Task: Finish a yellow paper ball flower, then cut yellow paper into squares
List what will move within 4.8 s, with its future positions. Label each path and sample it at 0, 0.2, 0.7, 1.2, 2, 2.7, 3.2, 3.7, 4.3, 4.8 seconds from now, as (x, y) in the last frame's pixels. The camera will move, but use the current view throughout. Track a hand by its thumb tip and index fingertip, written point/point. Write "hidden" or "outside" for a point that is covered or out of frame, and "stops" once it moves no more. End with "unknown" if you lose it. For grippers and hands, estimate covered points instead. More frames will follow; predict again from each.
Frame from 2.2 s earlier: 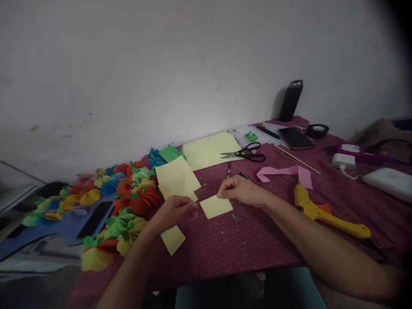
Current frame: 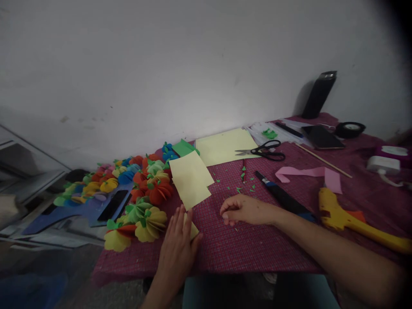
yellow paper sheet: (192, 174) (192, 174) (192, 174) (195, 172) (227, 191) (223, 198) (220, 196) (218, 193) stops
left hand: (198, 234)/(191, 212) (209, 252)/(198, 219) (190, 180)/(187, 163) (188, 177)/(188, 160) (215, 171)/(212, 149) (209, 190)/(211, 187) (212, 190)/(207, 178) (210, 188)/(203, 177) (210, 188)/(202, 178) (208, 187)/(211, 185)
right hand: (222, 217)/(223, 219) (222, 218)/(223, 220) (223, 215)/(224, 217) (225, 215)/(225, 216) (231, 183)/(227, 186) (233, 185)/(229, 186) (235, 188)/(227, 190) (232, 185)/(226, 180) (228, 193)/(235, 201) (228, 194)/(237, 203)

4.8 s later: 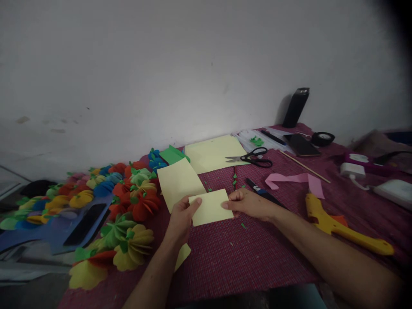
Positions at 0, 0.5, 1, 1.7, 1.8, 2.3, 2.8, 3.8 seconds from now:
yellow paper sheet: (211, 207) (211, 210) (215, 229) (221, 233) (222, 234) (228, 221) (233, 234) (224, 219)
left hand: (202, 199)/(203, 196) (200, 198)/(203, 199) (217, 217)/(214, 224) (220, 215)/(217, 225) (222, 216)/(218, 227) (215, 211)/(216, 222) (218, 219)/(218, 232) (205, 198)/(205, 194)
right hand: (223, 206)/(232, 215) (222, 206)/(232, 216) (224, 221)/(235, 228) (219, 210)/(220, 215) (219, 212)/(222, 216) (226, 203)/(229, 207) (222, 215)/(225, 218) (227, 209)/(229, 212)

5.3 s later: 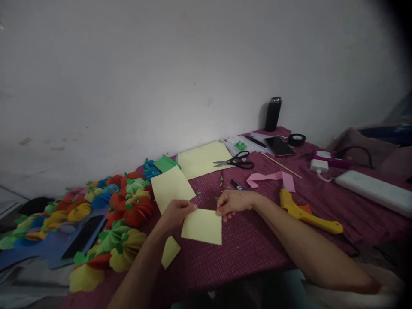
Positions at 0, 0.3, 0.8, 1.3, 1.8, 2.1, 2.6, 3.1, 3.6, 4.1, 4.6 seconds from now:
yellow paper sheet: (203, 227) (211, 242) (204, 241) (219, 236) (220, 231) (225, 234) (223, 239) (223, 240) (219, 238) (221, 237) (223, 238)
blue and black utility knife: (239, 186) (239, 186) (239, 186) (239, 186) (239, 186) (239, 186) (239, 186) (239, 186) (239, 186) (239, 186) (252, 200)
left hand: (200, 206)/(195, 214) (208, 218)/(203, 226) (201, 215)/(197, 224) (205, 228)/(212, 215) (226, 249)/(232, 226) (227, 240)/(230, 218) (218, 242)/(220, 214) (215, 268)/(225, 239) (216, 257)/(223, 236) (218, 261)/(224, 255) (217, 248)/(222, 244)
right hand: (216, 215)/(221, 219) (209, 225)/(215, 228) (218, 234)/(222, 235) (230, 232)/(240, 246) (246, 262)/(229, 244) (252, 279)/(231, 244) (259, 261)/(244, 241) (253, 212)/(252, 197) (231, 257)/(229, 257) (235, 242)/(230, 237) (253, 206)/(252, 196)

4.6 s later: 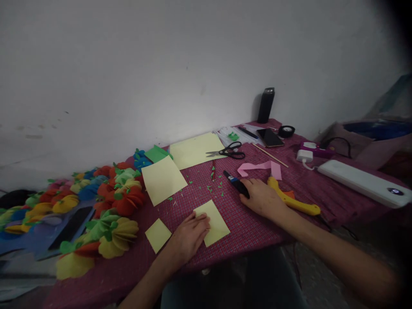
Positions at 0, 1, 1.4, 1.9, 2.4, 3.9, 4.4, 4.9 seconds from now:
blue and black utility knife: (241, 187) (258, 259) (261, 252) (261, 245) (256, 241) (253, 235) (246, 230) (246, 225)
left hand: (207, 232)/(212, 228) (221, 231)/(224, 212) (225, 236)/(224, 212) (224, 237)/(223, 210) unknown
right hand: (242, 194)/(241, 184) (274, 274)/(248, 253) (279, 268)/(251, 247) (280, 261)/(253, 241) (270, 252)/(246, 234) (268, 249)/(245, 231) (253, 240)/(235, 223) (251, 235)/(234, 220)

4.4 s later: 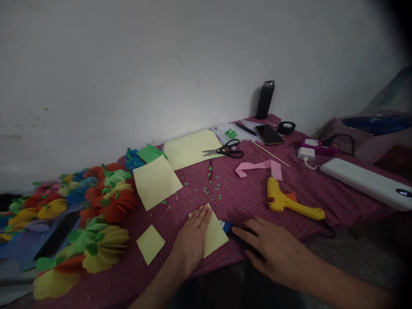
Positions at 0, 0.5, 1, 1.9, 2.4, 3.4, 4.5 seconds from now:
yellow paper sheet: (211, 231) (212, 231) (212, 231) (212, 231) (209, 230) (210, 233) (180, 188)
blue and black utility knife: (245, 240) (245, 234) (242, 229) (239, 222) (239, 185) (239, 182) (239, 182)
left hand: (198, 231)/(211, 212) (199, 231)/(213, 211) (198, 232)/(212, 211) (198, 232)/(212, 210) (191, 228)/(197, 202) (201, 232)/(194, 201) (171, 186)/(176, 184)
right hand: (253, 250)/(233, 231) (251, 244)/(232, 227) (248, 238)/(231, 221) (248, 230)/(233, 215) (239, 191)/(237, 182) (208, 215)/(204, 212) (201, 174)/(200, 172)

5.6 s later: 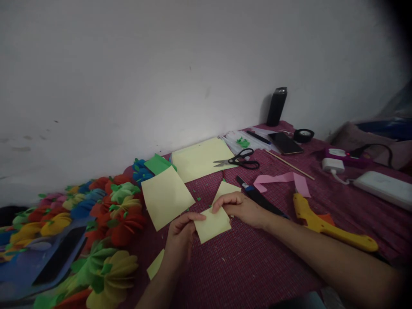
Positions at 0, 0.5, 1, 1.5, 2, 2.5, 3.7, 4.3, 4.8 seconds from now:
yellow paper sheet: (212, 223) (206, 220) (205, 219) (205, 220) (205, 220) (203, 225) (215, 237) (207, 229) (211, 232)
left hand: (199, 223)/(202, 220) (205, 217)/(192, 201) (204, 216)/(190, 200) (198, 212)/(195, 202) (200, 212)/(194, 201) (207, 216)/(211, 218) (212, 222)/(218, 226) (204, 217)/(207, 218) (207, 216)/(213, 213)
right hand: (218, 211)/(213, 215) (215, 210)/(211, 205) (213, 222)/(217, 229) (214, 223)/(219, 230) (215, 226)/(220, 231) (212, 232)/(220, 237) (215, 222)/(221, 229) (218, 212)/(221, 218) (216, 219)/(221, 223)

